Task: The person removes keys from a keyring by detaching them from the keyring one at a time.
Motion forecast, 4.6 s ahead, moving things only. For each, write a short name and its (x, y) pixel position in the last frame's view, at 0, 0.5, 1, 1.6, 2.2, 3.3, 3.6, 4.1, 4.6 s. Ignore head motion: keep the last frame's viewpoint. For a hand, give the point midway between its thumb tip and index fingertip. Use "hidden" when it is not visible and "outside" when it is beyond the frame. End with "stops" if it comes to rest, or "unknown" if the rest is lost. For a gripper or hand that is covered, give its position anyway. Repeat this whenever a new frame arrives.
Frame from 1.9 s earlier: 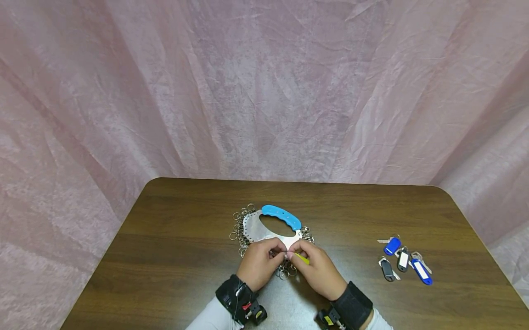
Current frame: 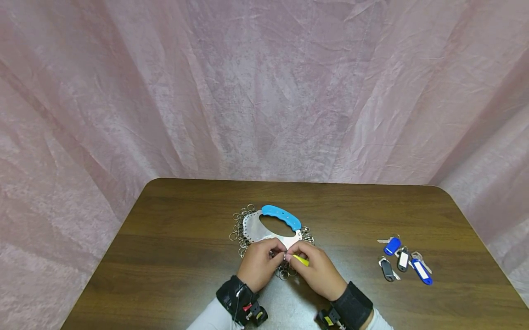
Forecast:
key with yellow tag: (301, 260) (302, 259) (302, 259) (298, 271) stops

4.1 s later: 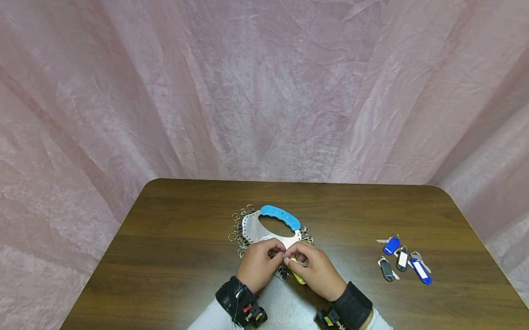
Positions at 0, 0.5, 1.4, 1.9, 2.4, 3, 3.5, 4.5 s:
key with yellow tag: (298, 273) (298, 274) (298, 273) (317, 267) (339, 266) (356, 271) (366, 274) hidden
left hand: (282, 251) (282, 254) (284, 254) (286, 261) (286, 264) stops
right hand: (282, 259) (282, 259) (286, 255) (304, 249) (327, 248) (345, 254) (354, 256) unknown

